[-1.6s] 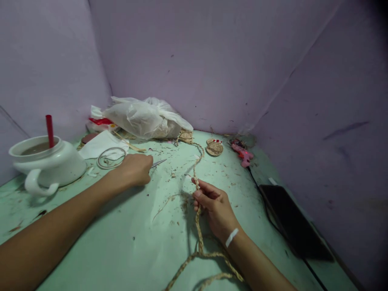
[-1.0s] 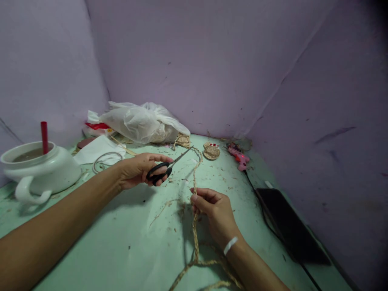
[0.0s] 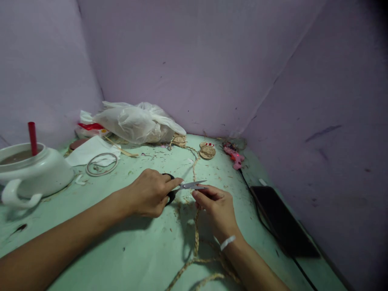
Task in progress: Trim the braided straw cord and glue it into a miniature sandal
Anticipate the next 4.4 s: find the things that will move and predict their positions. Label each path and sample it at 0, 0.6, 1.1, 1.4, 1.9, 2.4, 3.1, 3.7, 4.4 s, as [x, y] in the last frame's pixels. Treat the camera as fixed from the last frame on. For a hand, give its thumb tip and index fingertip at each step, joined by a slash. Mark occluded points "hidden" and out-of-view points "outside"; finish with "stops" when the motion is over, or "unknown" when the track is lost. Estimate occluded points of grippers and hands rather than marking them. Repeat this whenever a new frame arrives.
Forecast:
black-handled scissors: [181, 187] [174, 173] [181, 185] [180, 186] [181, 187] [181, 188] [170, 167] [178, 182] [180, 187]
braided straw cord: [196, 221] [197, 223] [193, 222] [198, 223] [196, 223] [195, 223] [197, 224] [206, 227] [204, 227]
left hand: [165, 197]/[182, 183] [165, 182]/[176, 176] [167, 195]/[182, 185] [169, 198]/[182, 184] [169, 200]/[183, 183] [167, 200]/[183, 187] [160, 178]/[170, 172] [165, 191]/[179, 182] [166, 198]/[178, 190]
right hand: [193, 191]/[192, 190] [192, 192]/[191, 181] [193, 185]/[191, 186] [194, 186]/[193, 187] [191, 188]/[190, 187] [191, 188]/[190, 190] [192, 187]/[190, 182] [197, 184]/[195, 183] [194, 187]/[194, 191]

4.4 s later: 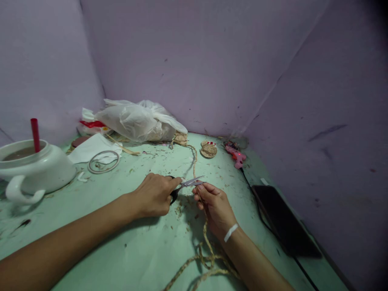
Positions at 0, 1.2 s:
black-handled scissors: [182, 185] [158, 177]
left hand: [167, 196]/[179, 189] [149, 184]/[150, 185]

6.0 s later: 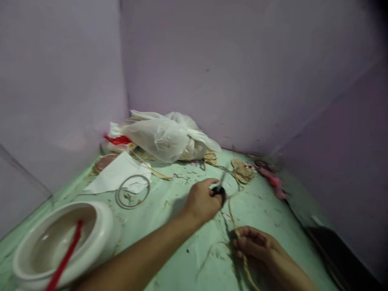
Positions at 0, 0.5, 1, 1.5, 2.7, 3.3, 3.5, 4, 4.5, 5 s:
black-handled scissors: [219, 188] [233, 199] [243, 209] [242, 203] [240, 205] [242, 238] [236, 241] [234, 238] [232, 224] [265, 256]
braided straw cord: hidden [258, 284] outside outside outside outside outside outside outside outside
left hand: [222, 196]/[221, 186] [248, 216]/[234, 199] [263, 227]/[242, 203] [262, 224]/[243, 202] [258, 225]/[240, 200] [235, 255]/[241, 236] [223, 257]/[235, 234] [218, 248]/[235, 232] [246, 248]/[232, 227] outside/[264, 254]

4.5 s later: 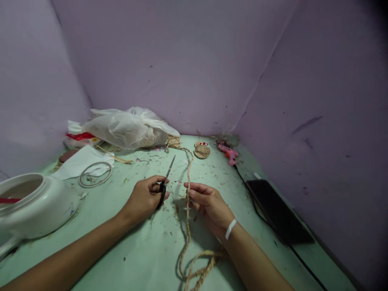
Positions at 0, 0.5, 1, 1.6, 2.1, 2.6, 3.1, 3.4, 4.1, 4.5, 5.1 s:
black-handled scissors: [166, 180] [179, 192] [171, 186] [168, 192] [166, 191] [171, 185] [181, 202] [180, 205] [164, 175] [164, 176] [169, 189]
braided straw cord: [187, 220] [181, 225] [181, 225] [190, 222] [191, 221] [177, 222] [183, 227] [181, 230] [178, 216] [178, 215] [196, 221]
left hand: [172, 193]/[169, 184] [192, 211]/[184, 194] [175, 200]/[174, 188] [154, 199]/[167, 185] [154, 195]/[167, 185] [181, 197]/[176, 186] [189, 223]/[186, 205] [188, 227]/[185, 211] [171, 183]/[169, 176] [172, 186]/[168, 177] [157, 200]/[165, 188]
right hand: [187, 191]/[186, 185] [184, 194]/[185, 192] [179, 203]/[184, 200] [186, 197]/[189, 192] [186, 197]/[189, 193] [175, 213]/[176, 195] [182, 195]/[182, 189] [182, 197]/[184, 185] [175, 219]/[165, 206] [176, 212]/[167, 201] [188, 197]/[185, 181]

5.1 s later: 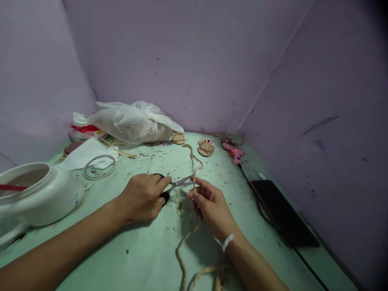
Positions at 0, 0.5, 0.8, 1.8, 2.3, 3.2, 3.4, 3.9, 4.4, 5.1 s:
black-handled scissors: [173, 185] [171, 183] [170, 182] [171, 180] [178, 177] [173, 180] [178, 186] [178, 188] [176, 190] [177, 184]
braided straw cord: [199, 218] [200, 218] [200, 217] [207, 219] [182, 203] [201, 216] [203, 218] [198, 227] stops
left hand: [160, 196]/[169, 184] [159, 190]/[169, 179] [158, 190]/[170, 178] [159, 191]/[171, 181] [182, 182]/[183, 177] [175, 192]/[176, 181] [165, 199]/[177, 181] [165, 200]/[178, 182] [161, 197]/[179, 190] [165, 196]/[177, 180]
right hand: [192, 193]/[189, 178] [193, 192]/[191, 175] [194, 192]/[191, 175] [196, 185]/[197, 183] [180, 207]/[173, 198] [193, 186]/[195, 183] [194, 186]/[196, 183] [187, 191]/[187, 188] [189, 190]/[191, 189] [194, 186]/[193, 184]

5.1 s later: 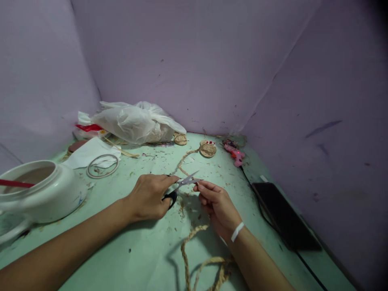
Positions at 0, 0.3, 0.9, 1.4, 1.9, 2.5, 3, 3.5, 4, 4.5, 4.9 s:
black-handled scissors: [179, 184] [180, 186] [178, 186] [176, 188] [166, 166] [179, 156] [187, 162] [189, 173] [190, 178] [189, 178] [182, 162]
braided straw cord: [203, 227] [203, 227] [201, 227] [201, 228] [201, 230] [198, 212] [201, 216] [213, 215] [216, 219] [217, 222] [205, 223]
left hand: [167, 196]/[179, 180] [169, 198]/[181, 180] [163, 196]/[179, 180] [161, 196]/[179, 185] [175, 178]/[170, 168] [191, 165]/[184, 156] [199, 176]/[193, 163] [178, 185]/[188, 173] [176, 186]/[190, 172] [175, 186]/[191, 175] [189, 175]/[186, 164]
right hand: [196, 186]/[195, 184] [194, 187]/[193, 190] [194, 189]/[192, 185] [194, 189]/[192, 193] [195, 190]/[194, 184] [189, 192]/[187, 188] [189, 192]/[187, 192] [205, 181]/[206, 176] [203, 183]/[204, 178] [203, 183]/[203, 179] [190, 192]/[189, 186]

